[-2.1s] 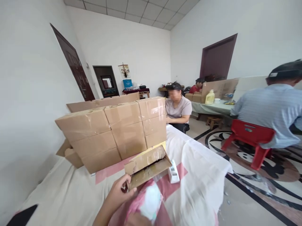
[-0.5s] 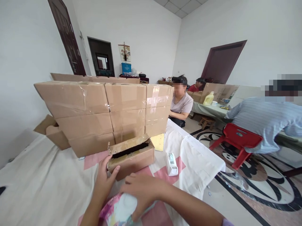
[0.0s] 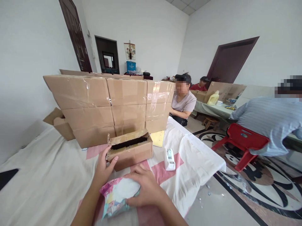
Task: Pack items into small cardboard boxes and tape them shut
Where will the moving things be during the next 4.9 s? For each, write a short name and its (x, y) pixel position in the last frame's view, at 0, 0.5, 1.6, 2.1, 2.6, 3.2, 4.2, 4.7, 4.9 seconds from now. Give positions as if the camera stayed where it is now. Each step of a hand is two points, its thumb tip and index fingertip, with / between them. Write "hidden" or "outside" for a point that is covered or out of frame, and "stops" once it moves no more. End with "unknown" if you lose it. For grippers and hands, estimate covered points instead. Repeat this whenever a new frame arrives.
small cardboard box: (130, 151) (130, 152) (130, 151) (130, 151) (131, 151) (134, 152) (135, 142) (139, 141) (139, 139)
pink and blue wet wipes pack: (120, 195) (120, 195) (120, 194) (120, 194) (121, 194) (121, 193) (128, 189) stops
left hand: (115, 156)/(110, 146) (114, 156)/(110, 146) (114, 157)/(109, 146) (114, 156)/(110, 146) (115, 157)/(111, 147) (113, 157)/(114, 150) (131, 143)/(131, 147) (140, 151)/(142, 146) (142, 151)/(143, 141)
right hand: (124, 208)/(121, 179) (125, 208)/(123, 179) (124, 208)/(123, 179) (124, 208)/(123, 178) (125, 208)/(124, 178) (125, 207)/(124, 178) (124, 195)/(124, 179) (125, 200)/(122, 178) (127, 201)/(122, 175)

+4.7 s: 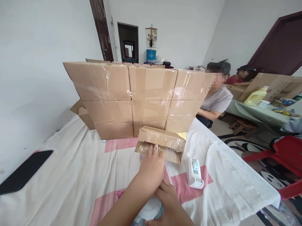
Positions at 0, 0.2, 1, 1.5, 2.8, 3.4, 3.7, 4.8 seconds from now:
small cardboard box: (160, 146) (160, 144) (160, 141) (156, 155) (152, 165) (135, 172) (152, 167) (152, 169)
pink and blue wet wipes pack: (148, 212) (148, 212) (143, 208) (149, 206) (137, 210) (162, 172) (151, 152) (150, 163)
left hand: (161, 160)/(163, 153) (164, 161)/(165, 147) (157, 145)/(153, 149) (154, 163)/(155, 176) (151, 179)/(152, 140) (138, 148)/(141, 137) (125, 149)/(127, 140) (129, 147)/(133, 143)
right hand: (143, 222)/(140, 191) (146, 225)/(140, 190) (146, 225)/(143, 193) (141, 203)/(141, 190) (152, 221)/(146, 211) (184, 189)/(166, 154) (158, 160)/(153, 145) (154, 164)/(156, 161)

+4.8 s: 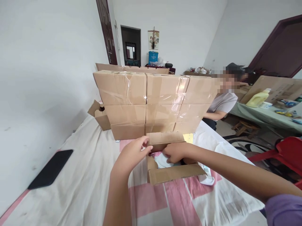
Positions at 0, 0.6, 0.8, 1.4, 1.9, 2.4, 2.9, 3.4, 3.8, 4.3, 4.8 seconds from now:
small cardboard box: (171, 166) (169, 163) (173, 163) (171, 164) (174, 165) (170, 161) (168, 162) (166, 163) (163, 160) stops
white tape dispenser: (206, 175) (206, 175) (206, 175) (206, 175) (206, 175) (207, 171) (208, 171) (213, 174) (216, 176) (218, 175) (212, 174)
left hand: (150, 146)/(152, 143) (150, 142)/(145, 128) (151, 140)/(147, 127) (156, 147)/(156, 143) (186, 161)/(183, 146) (188, 169)/(187, 158) (186, 166)/(185, 159) (189, 184)/(196, 183) (199, 194)/(202, 193) (196, 190)/(197, 190) (212, 189)/(209, 164)
right hand: (169, 162)/(170, 159) (187, 154)/(179, 149) (217, 167)/(210, 156) (194, 158)/(189, 156) (196, 162)/(191, 157) (214, 170)/(211, 166) (209, 168)/(208, 167) (215, 172)/(215, 179) (232, 179)/(224, 181) (226, 163)/(219, 168) (221, 161)/(218, 165)

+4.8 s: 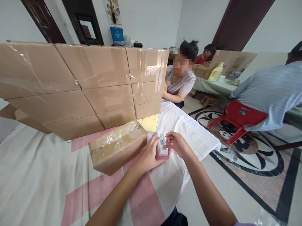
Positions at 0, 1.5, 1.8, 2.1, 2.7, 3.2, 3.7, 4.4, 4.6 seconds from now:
left hand: (164, 159)/(160, 138) (167, 154)/(164, 133) stops
right hand: (169, 133)/(167, 137) (163, 147)/(159, 150) (164, 146)/(161, 150) (167, 151)/(163, 151) (166, 158)/(162, 156) (167, 158)/(163, 155) (168, 158)/(163, 155) (171, 154)/(169, 155) (169, 151)/(167, 156)

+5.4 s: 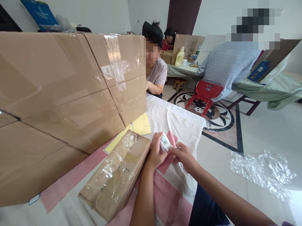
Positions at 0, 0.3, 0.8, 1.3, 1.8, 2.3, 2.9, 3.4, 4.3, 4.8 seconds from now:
left hand: (164, 151)/(163, 134) (163, 151)/(163, 134) (164, 150)/(162, 134) (163, 151)/(162, 134) (164, 150)/(162, 134) (163, 150)/(163, 134) (169, 149)/(172, 146) (170, 159)/(172, 157) unknown
right hand: (170, 146)/(177, 148) (170, 146)/(177, 150) (173, 147)/(178, 152) (173, 148)/(177, 152) (173, 148)/(176, 151) (173, 148)/(175, 151) (174, 153)/(174, 154) (170, 159)/(172, 156) (162, 181)/(164, 180) (163, 182)/(164, 182)

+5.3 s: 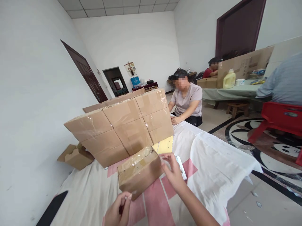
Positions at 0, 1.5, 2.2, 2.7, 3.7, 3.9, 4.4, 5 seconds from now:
left hand: (131, 195)/(130, 198) (137, 162)/(132, 163) (137, 162)/(135, 164) (135, 162)/(134, 164) (133, 161)/(133, 167) (133, 162)/(132, 166) (131, 162)/(131, 166) (134, 165)/(136, 167)
right hand: (163, 161)/(163, 158) (153, 159)/(149, 150) (153, 158)/(149, 150) (152, 158)/(149, 151) (154, 159)/(148, 153) (154, 158)/(147, 157) (148, 160)/(146, 160) (149, 160)/(147, 161)

